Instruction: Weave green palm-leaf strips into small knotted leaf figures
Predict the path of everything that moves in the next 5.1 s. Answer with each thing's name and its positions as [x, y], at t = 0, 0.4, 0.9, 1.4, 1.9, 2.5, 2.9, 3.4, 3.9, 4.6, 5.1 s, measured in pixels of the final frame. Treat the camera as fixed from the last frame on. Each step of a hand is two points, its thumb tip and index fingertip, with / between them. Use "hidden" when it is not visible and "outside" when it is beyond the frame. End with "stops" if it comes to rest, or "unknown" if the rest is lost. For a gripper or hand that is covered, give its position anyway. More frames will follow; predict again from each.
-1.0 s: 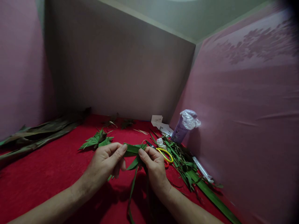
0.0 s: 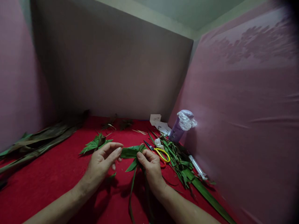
knotted palm-leaf figure with long stems: [138, 159] [136, 159] [135, 160] [134, 159] [124, 160] stops
left hand: [122, 148]/[123, 147] [123, 149]/[123, 155] [125, 150]/[124, 154] [123, 148]/[123, 153] [122, 147]/[120, 151] [120, 147]/[119, 149] [120, 148]/[119, 149] [120, 146]/[118, 142] [123, 149]/[124, 145] [125, 152]/[122, 148] [123, 150]/[123, 150]
right hand: [138, 153]/[141, 162] [136, 154]/[139, 162] [132, 157]/[133, 151] [142, 150]/[143, 161] [146, 144]/[144, 146] [141, 149]/[136, 151] [139, 149]/[138, 147] [140, 151]/[138, 151] [141, 158]/[134, 156] [139, 158]/[135, 156] [138, 155]/[136, 153]

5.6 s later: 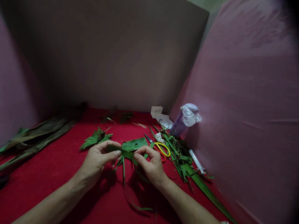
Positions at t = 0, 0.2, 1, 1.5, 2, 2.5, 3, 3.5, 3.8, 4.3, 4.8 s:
wide green palm-leaf strip: [127, 154] [127, 153] [126, 150] [126, 151] [129, 155] [126, 155] [120, 153] stops
scissors with yellow and red handles: [159, 149] [159, 149] [159, 149] [159, 149] [156, 146] [160, 138] [147, 167] [147, 170] stops
left hand: [122, 152]/[121, 147] [123, 152]/[120, 145] [125, 153]/[124, 150] [126, 153]/[125, 151] [124, 150]/[121, 151] [121, 148]/[117, 150] [120, 149]/[120, 149] [121, 152]/[123, 152] stops
right hand: [136, 154]/[135, 157] [136, 155]/[135, 155] [137, 155]/[136, 157] [135, 156]/[134, 160] [161, 146]/[158, 146] [161, 142]/[158, 133] [138, 183]/[140, 163] [137, 188]/[137, 170] [138, 182]/[137, 168] [139, 179]/[138, 168] [138, 178]/[140, 171]

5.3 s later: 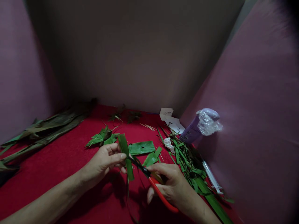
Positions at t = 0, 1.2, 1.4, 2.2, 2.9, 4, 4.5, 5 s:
scissors with yellow and red handles: [156, 182] [151, 179] [151, 179] [149, 180] [149, 181] [149, 182] [147, 185] [158, 169]
right hand: [145, 188]/[146, 177] [144, 185]/[144, 173] [143, 185]/[144, 175] [144, 184]/[143, 174] [143, 191]/[143, 177] [143, 186]/[143, 176] [138, 186]/[143, 180] [151, 169]/[153, 162]

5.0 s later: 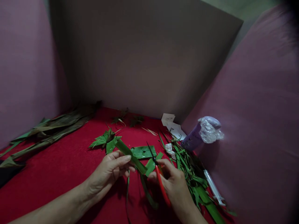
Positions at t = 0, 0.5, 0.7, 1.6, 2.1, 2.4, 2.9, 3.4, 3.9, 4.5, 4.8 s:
knotted palm-leaf figure with long stems: [129, 170] [129, 170] [129, 170] [129, 170] [129, 170] [129, 170] [130, 159] [134, 156] [131, 157] [140, 161] [143, 167]
wide green palm-leaf strip: [132, 157] [135, 167] [135, 169] [136, 169] [132, 163] [132, 161] [115, 139] [115, 139] [122, 145] [124, 147] [122, 156]
scissors with yellow and red handles: [159, 174] [172, 171] stops
left hand: [132, 157]/[130, 157] [136, 165]/[136, 166] [137, 170]/[138, 169] [137, 167]/[132, 172] [134, 162]/[130, 166] [134, 160]/[130, 164] [117, 139]/[113, 141] [117, 140]/[114, 143] [126, 150]/[125, 152] [128, 152]/[129, 148] [124, 155]/[124, 157]
right hand: [152, 173]/[154, 167] [151, 166]/[147, 167] [140, 171]/[140, 176] [144, 168]/[145, 172] [136, 169]/[139, 174] [137, 163]/[140, 171] [138, 160]/[138, 162] [143, 160]/[141, 159] [134, 164]/[133, 167] [142, 167]/[144, 168] [145, 172]/[142, 169]

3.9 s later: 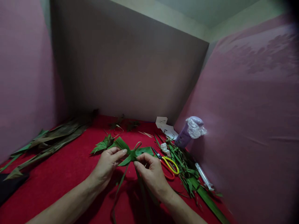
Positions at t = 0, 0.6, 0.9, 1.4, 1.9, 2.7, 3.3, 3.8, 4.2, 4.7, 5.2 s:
knotted palm-leaf figure with long stems: [133, 156] [141, 157] [144, 161] [140, 156] [139, 156] [136, 158] [136, 158] [137, 161] [138, 161] [137, 163] [137, 159]
wide green palm-leaf strip: [123, 146] [126, 148] [125, 155] [126, 151] [124, 149] [126, 152] [126, 152] [125, 150] [124, 160] [125, 162] [126, 154]
left hand: [128, 150]/[127, 153] [130, 152]/[130, 149] [127, 153]/[128, 155] [133, 163]/[136, 148] [130, 153]/[132, 157] [134, 155]/[135, 155] [135, 154]/[136, 157] [130, 152]/[132, 149] [128, 160]/[134, 155] [129, 164]/[135, 159] [132, 158]/[134, 153]
right hand: [136, 162]/[134, 165] [143, 163]/[144, 163] [146, 165]/[143, 164] [143, 162]/[144, 164] [143, 161]/[143, 164] [141, 165]/[141, 168] [142, 164]/[142, 168] [143, 167]/[143, 168] [143, 167]/[144, 168] [142, 168]/[143, 171] [144, 165]/[144, 169]

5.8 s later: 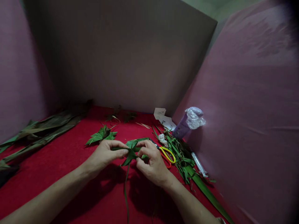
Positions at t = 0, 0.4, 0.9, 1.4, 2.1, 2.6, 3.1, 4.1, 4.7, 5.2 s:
wide green palm-leaf strip: [123, 149] [124, 151] [124, 150] [125, 152] [125, 152] [126, 152] [126, 152] [123, 151] [125, 151] [129, 154]
right hand: [139, 159]/[139, 162] [139, 159]/[139, 162] [137, 155]/[136, 147] [137, 154]/[137, 158] [138, 154]/[138, 158] [139, 155]/[139, 158] [139, 155]/[139, 159] [130, 168]/[129, 155] [136, 160]/[132, 157] [135, 160]/[133, 161]

